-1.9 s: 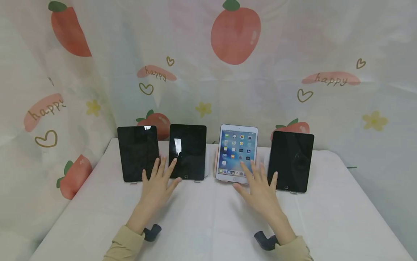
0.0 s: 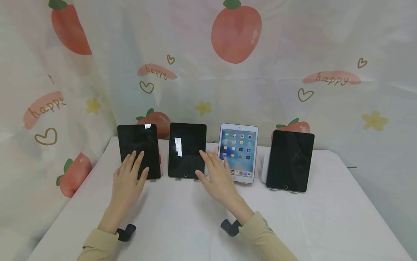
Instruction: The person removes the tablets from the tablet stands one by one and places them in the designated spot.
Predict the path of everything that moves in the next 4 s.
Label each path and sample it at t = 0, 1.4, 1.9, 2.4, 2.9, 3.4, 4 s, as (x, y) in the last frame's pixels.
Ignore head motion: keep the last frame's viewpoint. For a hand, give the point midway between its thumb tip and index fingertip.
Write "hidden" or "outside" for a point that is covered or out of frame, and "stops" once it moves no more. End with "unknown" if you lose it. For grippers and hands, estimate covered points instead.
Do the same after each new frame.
left hand: (153, 161) (131, 147) (128, 142) (126, 135) stops
right hand: (206, 161) (181, 145) (174, 143) (170, 136) (166, 132) stops

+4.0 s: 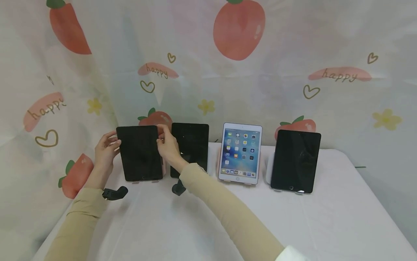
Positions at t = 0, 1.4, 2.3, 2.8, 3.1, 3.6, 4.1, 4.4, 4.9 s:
black tablet: (140, 153) (135, 161) (131, 181) (132, 191) (131, 197) (132, 204) (131, 210) (131, 214) (129, 216)
left hand: (128, 135) (121, 141) (117, 156) (120, 165) (123, 170) (125, 177) (127, 183) (128, 187) (126, 189)
right hand: (165, 132) (164, 139) (162, 156) (162, 165) (163, 170) (163, 176) (164, 182) (164, 186) (163, 187)

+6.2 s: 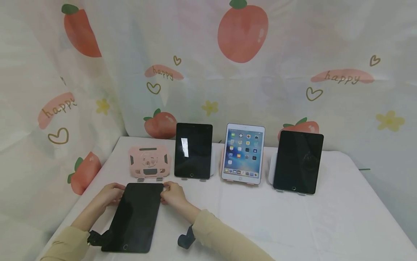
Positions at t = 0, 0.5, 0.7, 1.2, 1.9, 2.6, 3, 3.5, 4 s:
left hand: (132, 190) (132, 189) (133, 189) (143, 183) (161, 170) (179, 153) (182, 144) (183, 136) (183, 130)
right hand: (171, 189) (170, 190) (171, 190) (177, 185) (195, 170) (212, 155) (218, 144) (222, 134) (221, 130)

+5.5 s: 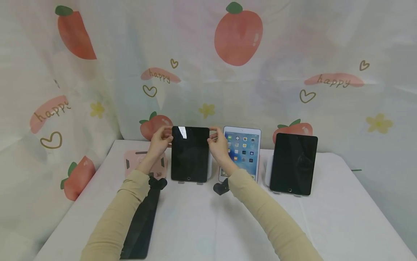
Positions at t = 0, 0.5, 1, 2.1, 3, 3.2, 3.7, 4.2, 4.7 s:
black tablet: (190, 154) (190, 154) (189, 155) (189, 168) (189, 195) (188, 199) (186, 207) (186, 209) (184, 212)
left hand: (180, 132) (180, 133) (179, 133) (174, 147) (173, 168) (173, 171) (173, 176) (175, 178) (174, 180)
right hand: (216, 133) (216, 135) (216, 134) (219, 145) (220, 168) (219, 172) (218, 178) (217, 181) (214, 183)

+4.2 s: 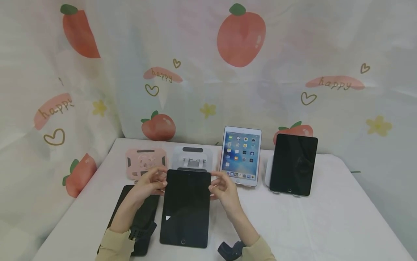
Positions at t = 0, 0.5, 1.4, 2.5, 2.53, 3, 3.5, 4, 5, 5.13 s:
black tablet: (186, 208) (184, 211) (184, 215) stops
left hand: (175, 177) (174, 179) (174, 184) (175, 187) (175, 187) (176, 186) (179, 181) (192, 181) (215, 158) (216, 154)
right hand: (217, 180) (214, 182) (213, 188) (213, 191) (213, 191) (214, 190) (221, 184) (233, 174) (259, 156) (262, 153)

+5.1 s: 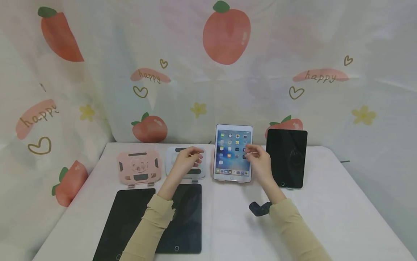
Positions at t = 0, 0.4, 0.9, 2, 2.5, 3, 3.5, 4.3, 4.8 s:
white tablet with lit screen: (233, 153) (233, 153) (233, 153) (233, 153) (233, 153) (234, 153) (235, 153) (235, 156) (235, 165)
left hand: (209, 153) (213, 146) (218, 139) (223, 133) (223, 133) (224, 133) (224, 133) (222, 137) (221, 146)
right hand: (254, 150) (258, 142) (261, 136) (259, 131) (260, 132) (261, 132) (263, 132) (265, 134) (266, 144)

